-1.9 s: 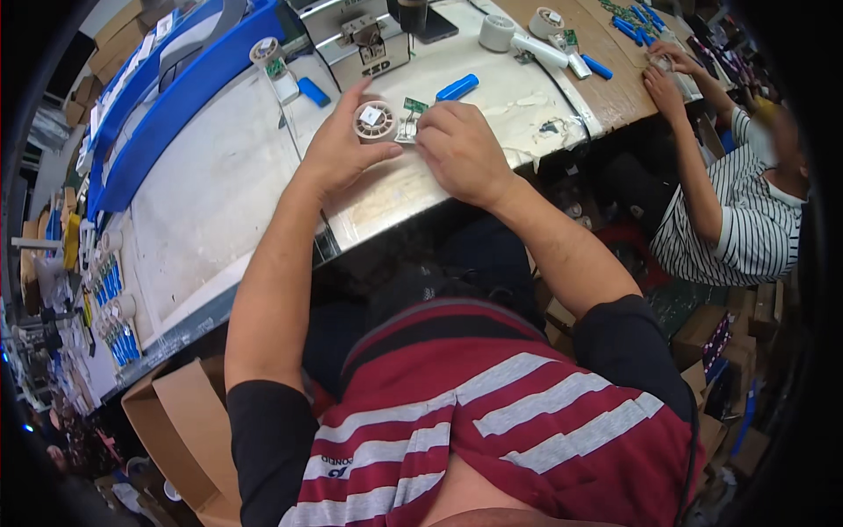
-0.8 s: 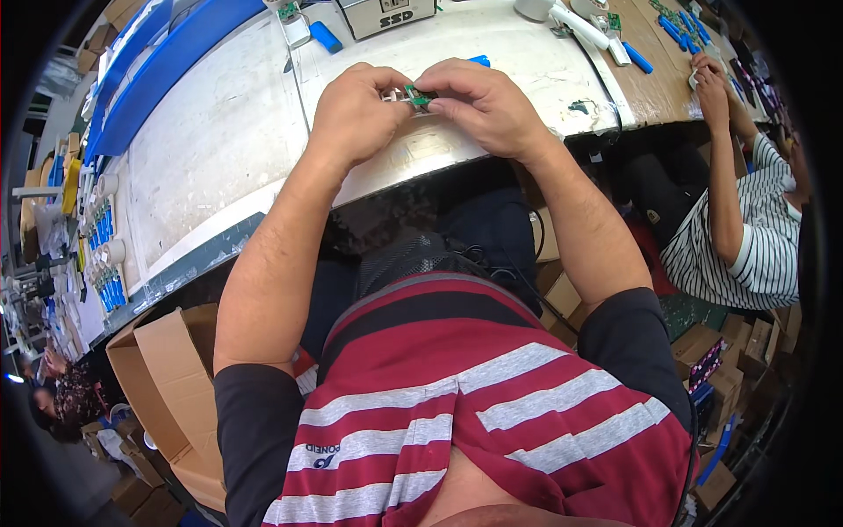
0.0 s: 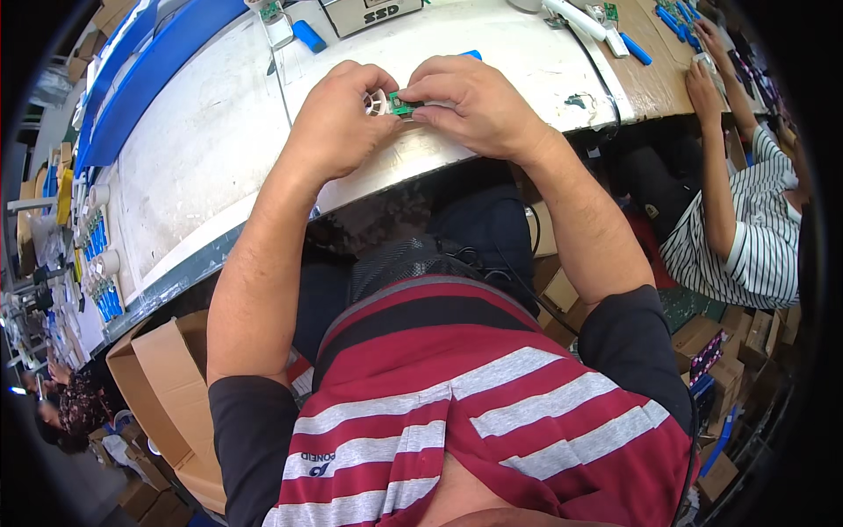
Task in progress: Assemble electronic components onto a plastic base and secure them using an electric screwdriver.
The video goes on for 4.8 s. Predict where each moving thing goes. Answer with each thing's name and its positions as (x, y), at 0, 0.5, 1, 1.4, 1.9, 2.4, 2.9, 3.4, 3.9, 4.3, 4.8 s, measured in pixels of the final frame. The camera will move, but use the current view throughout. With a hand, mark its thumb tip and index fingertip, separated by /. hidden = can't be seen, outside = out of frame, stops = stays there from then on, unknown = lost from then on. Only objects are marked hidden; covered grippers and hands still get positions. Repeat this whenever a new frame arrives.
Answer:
right hand: (422, 111)/(408, 100) (420, 116)/(410, 105) (419, 111)/(414, 97) (411, 110)/(408, 96) (426, 82)/(423, 62) outside outside outside outside (373, 1)/outside (371, 21)/outside

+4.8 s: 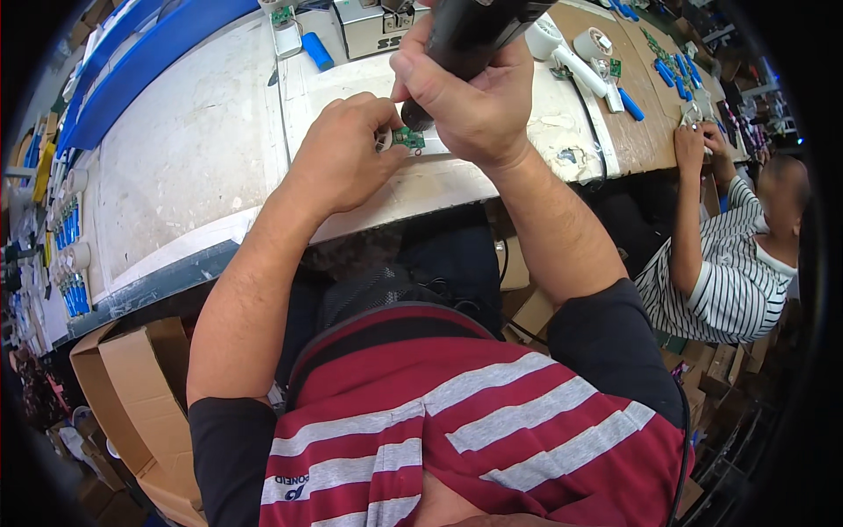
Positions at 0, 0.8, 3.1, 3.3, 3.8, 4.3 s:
black electric screwdriver: (468, 37) outside outside outside outside outside
left hand: (394, 151)/(389, 140) (389, 154)/(385, 141) (390, 149)/(385, 139) (391, 148)/(386, 138) (391, 149)/(385, 138) (389, 138)/(380, 119)
right hand: (398, 57)/outside outside outside outside outside outside

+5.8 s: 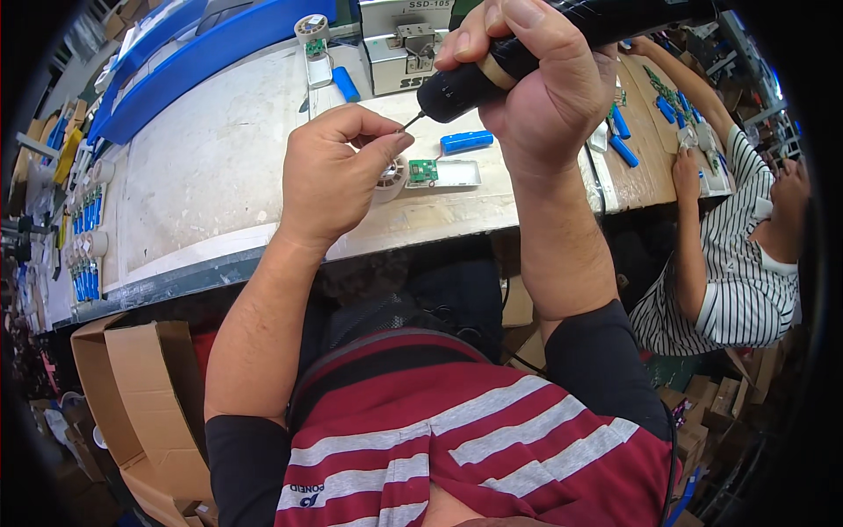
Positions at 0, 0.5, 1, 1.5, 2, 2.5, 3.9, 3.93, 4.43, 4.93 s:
black electric screwdriver: (553, 42) (561, 47) (568, 52) (575, 57) (570, 58) (549, 42) outside outside outside outside
left hand: (401, 138)/(399, 139) (404, 138)/(403, 139) (407, 142)/(405, 141) (410, 145)/(400, 149) (408, 144)/(400, 146) (385, 111)/(387, 102) (344, 171)/(332, 131) (357, 185)/(341, 137) (390, 211)/(366, 148) (388, 210)/(367, 151)

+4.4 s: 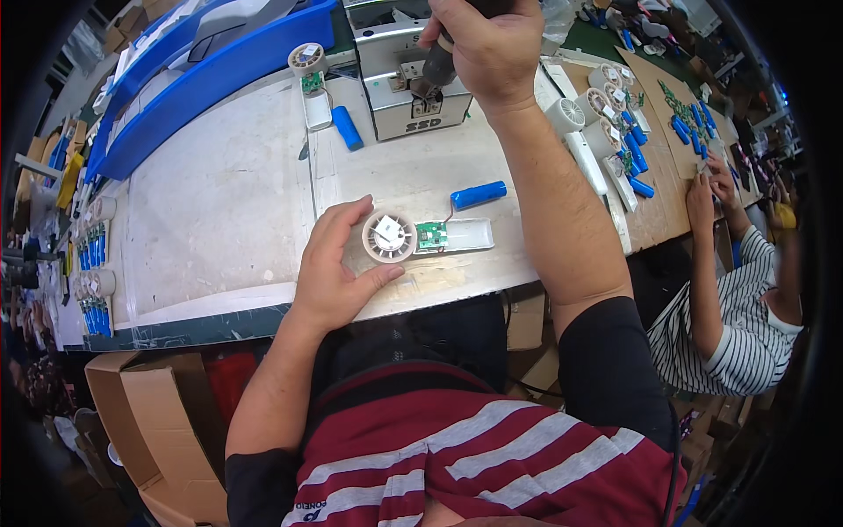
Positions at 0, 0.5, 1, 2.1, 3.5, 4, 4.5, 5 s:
black electric screwdriver: (458, 29) (454, 30) (490, 60) (451, 42) (509, 43) (516, 74) (544, 91) (572, 130)
left hand: (398, 270)/(371, 203) (396, 268)/(372, 205) (400, 260)/(379, 198) (401, 258)/(382, 201) (385, 231)/(367, 181) (360, 226)/(363, 220) (366, 246)/(371, 243) (391, 253)/(396, 251)
right hand: (426, 1)/outside outside (456, 23)/outside (423, 11)/outside (458, 10)/outside (428, 33)/outside (459, 45)/outside (495, 71)/outside

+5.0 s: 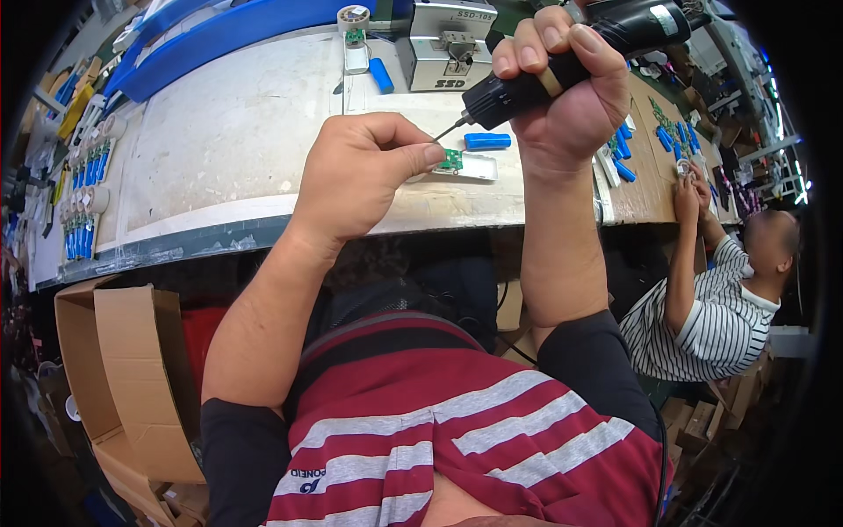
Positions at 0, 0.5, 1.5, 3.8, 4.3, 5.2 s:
white mini fan housing with green circuit board and blue battery: (448, 162) (448, 162) (439, 159) (309, 44) stops
black electric screwdriver: (577, 58) (555, 90) (508, 87) (545, 7) stops
white mini fan housing with green circuit board: hidden hidden hidden (618, 127) (618, 127) (592, 148)
left hand: (427, 152)/(429, 153) (443, 180)/(443, 161) (417, 183)/(413, 132) unknown
right hand: (540, 12)/outside (533, 61)/outside (465, 88)/(493, 39) (720, 469)/(766, 429) (722, 424)/(744, 411) (592, 158)/(594, 154)

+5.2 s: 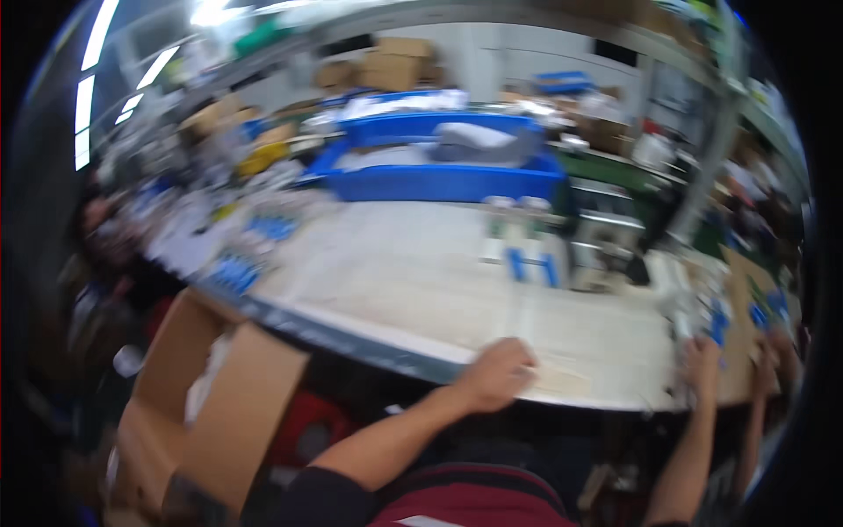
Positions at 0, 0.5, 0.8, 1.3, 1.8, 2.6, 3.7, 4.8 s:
white mini fan housing with green circuit board: (685, 336) (675, 307) (627, 352) (578, 353) (584, 346) (717, 340) (715, 362) (737, 331)
white mini fan housing with green circuit board and blue battery: (712, 341) (712, 341) (712, 341) (712, 341) (712, 341) (712, 341) (712, 341) (680, 353)
left hand: (522, 375)/(522, 369) (523, 369)/(522, 364) (525, 370)/(522, 369) (501, 367)/(498, 365) (500, 362)/(501, 359) (495, 375)/(499, 369) (486, 374)/(489, 369) (631, 361)/(647, 329)
right hand: (684, 344)/(686, 341) (668, 339)/(667, 336) (637, 364)/(637, 356) (593, 370)/(595, 365) (600, 360)/(618, 332) (702, 367)/(713, 362) (698, 376)/(709, 369) (677, 378)/(678, 357)

